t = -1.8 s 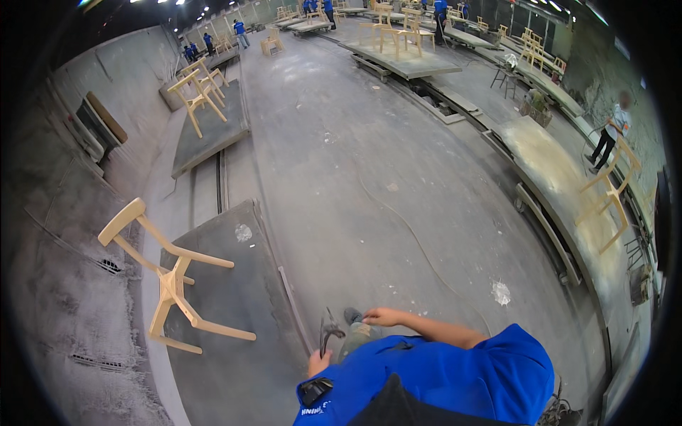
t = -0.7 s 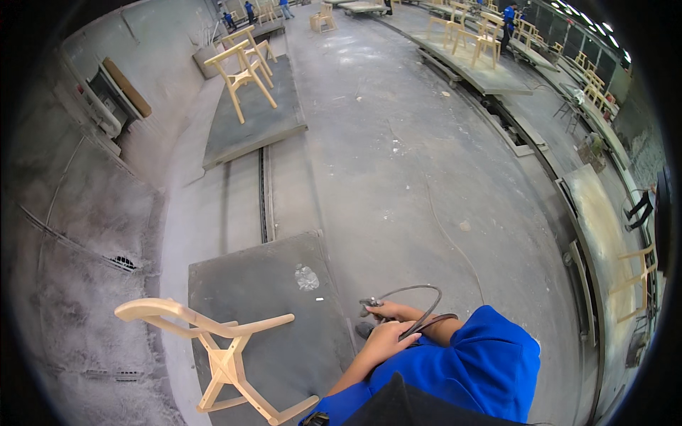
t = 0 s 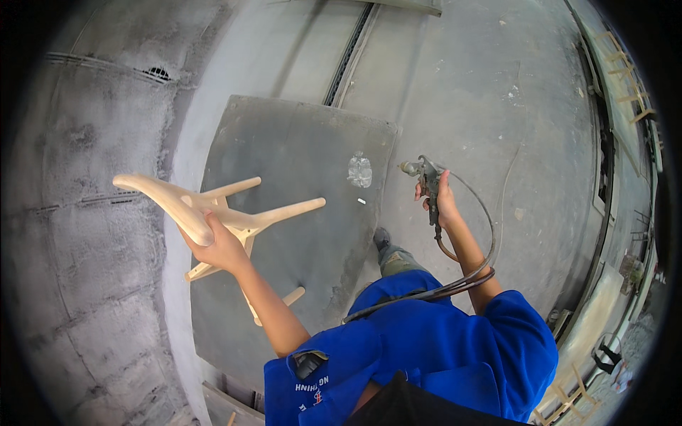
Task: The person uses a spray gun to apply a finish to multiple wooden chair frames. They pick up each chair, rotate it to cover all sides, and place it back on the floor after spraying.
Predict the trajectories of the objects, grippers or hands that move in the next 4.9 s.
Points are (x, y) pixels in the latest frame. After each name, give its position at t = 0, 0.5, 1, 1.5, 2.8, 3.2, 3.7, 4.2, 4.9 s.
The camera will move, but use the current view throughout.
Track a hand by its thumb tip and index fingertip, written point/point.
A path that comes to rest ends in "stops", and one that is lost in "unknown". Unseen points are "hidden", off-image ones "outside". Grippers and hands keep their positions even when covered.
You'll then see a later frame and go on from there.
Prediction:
wooden chair frame: (226, 224) (241, 207) (254, 27) outside outside outside outside outside outside
metal spray gun: (427, 181) (390, 153) (382, 21) outside outside outside outside outside outside
grey and brown spray hoses: (437, 292) (428, 273) (408, 48) hidden outside outside outside outside outside
left hand: (209, 207)/(184, 211) (238, 329)/(214, 305) (230, 23)/(212, 25) outside outside outside outside outside outside
right hand: (448, 169)/(420, 181) (408, 131)/(382, 152) (354, 14)/(351, 34) outside outside outside outside outside outside

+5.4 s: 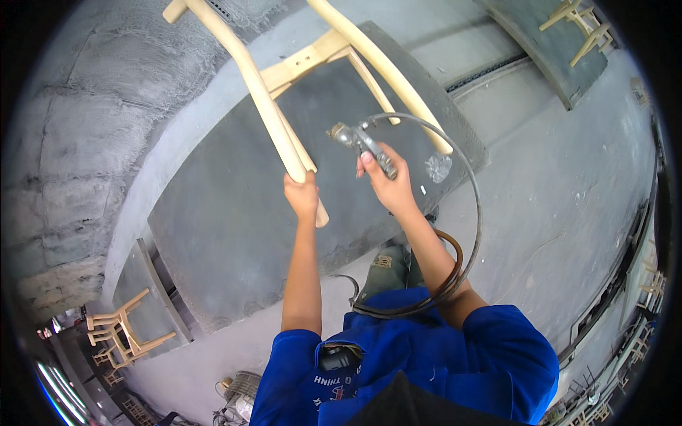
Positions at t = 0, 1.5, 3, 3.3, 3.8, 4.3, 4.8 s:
wooden chair frame: (304, 64) (292, 147) (325, 160) stops
metal spray gun: (362, 144) (108, 344) (453, 289) (439, 304) (383, 295) (361, 307) outside
grey and brown spray hoses: (432, 300) outside (397, 365) (390, 388) (359, 400) (329, 389) outside
left hand: (310, 170)/(303, 172) (326, 257)/(314, 256) (326, 383)/(328, 382) (331, 406)/(325, 401) (309, 409)/(301, 405) (270, 391)/(267, 389) (274, 395)/(275, 383)
right hand: (362, 152)/(362, 156) (141, 399)/(176, 285) (478, 287)/(452, 282) (468, 304)/(438, 299) (413, 302)/(379, 304) (387, 308)/(362, 304) outside

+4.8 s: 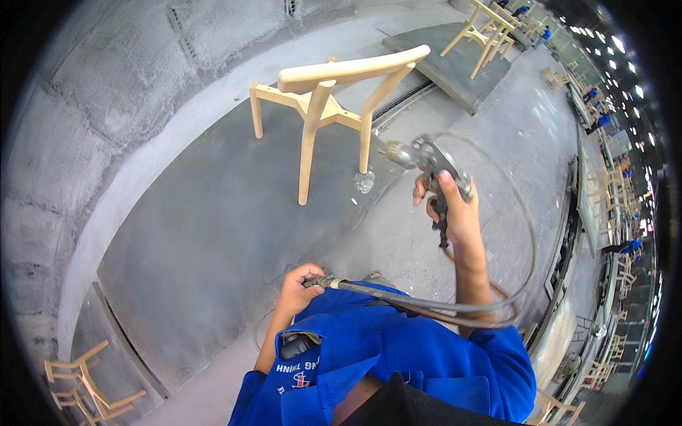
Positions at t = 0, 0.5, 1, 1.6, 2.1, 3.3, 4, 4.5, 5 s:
wooden chair frame: (323, 109) (323, 109) (321, 110) (319, 149) (304, 143) (298, 151) stops
metal spray gun: (426, 160) (513, 90) (444, 254) (443, 222) (506, 159) (415, 188) (390, 200) (373, 221) (348, 250)
grey and brown spray hoses: (416, 304) (432, 293) (412, 321) (443, 300) (489, 263) (425, 261) (411, 284) (403, 295) (381, 296)
left hand: (326, 287)/(320, 278) (325, 287)/(320, 280) (282, 122)/(268, 107) (366, 200)/(366, 174) (406, 107)/(388, 81) (383, 274)/(374, 276) (369, 294)/(359, 290) (359, 300)/(350, 297) (347, 309)/(341, 308)
right hand: (445, 164)/(424, 167) (512, 83)/(508, 100) (459, 257)/(443, 265) (453, 224)/(439, 234) (515, 185)/(497, 167) (429, 181)/(410, 191) (411, 193)/(383, 205) (395, 214)/(365, 229) (360, 234)/(346, 251)

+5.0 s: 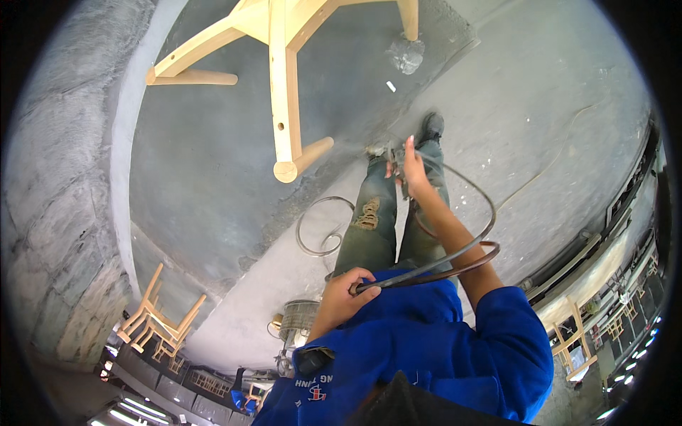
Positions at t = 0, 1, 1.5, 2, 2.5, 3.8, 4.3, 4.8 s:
wooden chair frame: (279, 21) (279, 21) (279, 21) (279, 21) (279, 21) (268, 194) (214, 149) (204, 131)
metal spray gun: (392, 159) (376, 77) (399, 76) (472, 126) (509, 165) (511, 170) (520, 171) (468, 130)
grey and brown spray hoses: (426, 272) (422, 226) (412, 222) (428, 274) (514, 245) (490, 261) (488, 264) (464, 230)
left hand: (377, 291)/(371, 280) (379, 262)/(374, 253) (380, 253)/(373, 246) (394, 278)/(389, 261) (370, 290)/(363, 272) (300, 234)/(312, 225) (248, 157)/(263, 147) (391, 253)/(392, 248)
right hand: (412, 136)/(389, 157) (399, 70)/(369, 84) (437, 80)/(398, 73) (479, 118)/(466, 123) (536, 162)/(508, 164) (529, 166)/(503, 174) (549, 172)/(510, 171) (495, 113)/(456, 131)

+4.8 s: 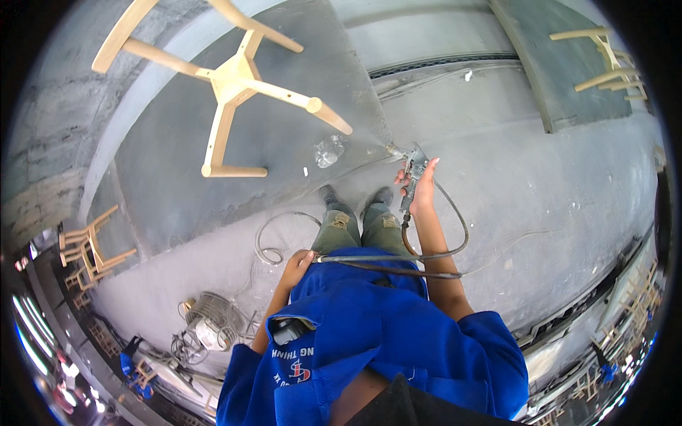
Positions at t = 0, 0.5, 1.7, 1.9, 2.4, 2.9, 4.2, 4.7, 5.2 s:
metal spray gun: (415, 165) (372, 159) (204, 223) (194, 213) (202, 209) (221, 181) (73, 84) hidden (144, 246)
grey and brown spray hoses: (384, 262) (357, 287) (246, 300) (246, 295) (233, 289) (228, 289) (178, 271) (163, 234) (163, 283)
left hand: (313, 253)/(315, 253) (278, 272)/(277, 274) (198, 262)/(212, 264) (199, 258)/(214, 260) (192, 264)/(205, 265) (193, 261)/(200, 261) (166, 292)/(162, 263) (167, 277)/(157, 248) (179, 308)/(178, 294)
right hand: (439, 158)/(406, 164) (359, 166)/(364, 167) (202, 234)/(207, 224) (192, 222)/(196, 210) (199, 217)/(207, 207) (218, 190)/(225, 176) (75, 94)/(86, 87) unknown

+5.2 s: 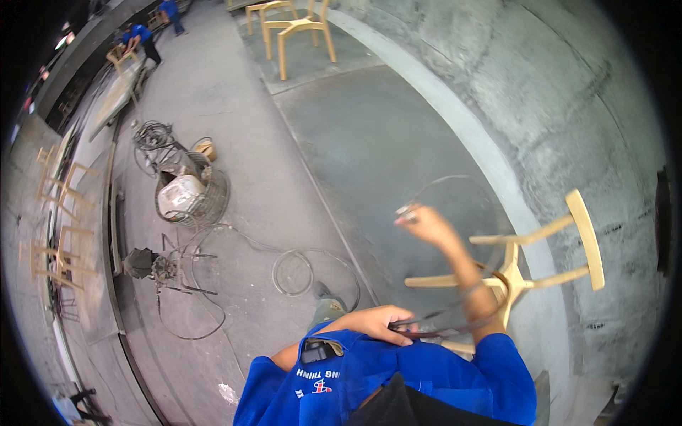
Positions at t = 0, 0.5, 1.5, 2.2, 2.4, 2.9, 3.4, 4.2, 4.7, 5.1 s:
metal spray gun: (406, 215) hidden hidden hidden hidden hidden outside outside outside outside
grey and brown spray hoses: (437, 323) (198, 295) (184, 236) (347, 399) outside outside outside outside outside hidden
left hand: (405, 342)/(410, 329) (183, 275)/(186, 273) (192, 243)/(192, 241) (328, 410)/(332, 401) outside outside outside unknown
right hand: (402, 224)/(405, 216) (286, 242)/(290, 233) (321, 285)/(328, 286) (294, 425)/(293, 420) outside outside outside unknown

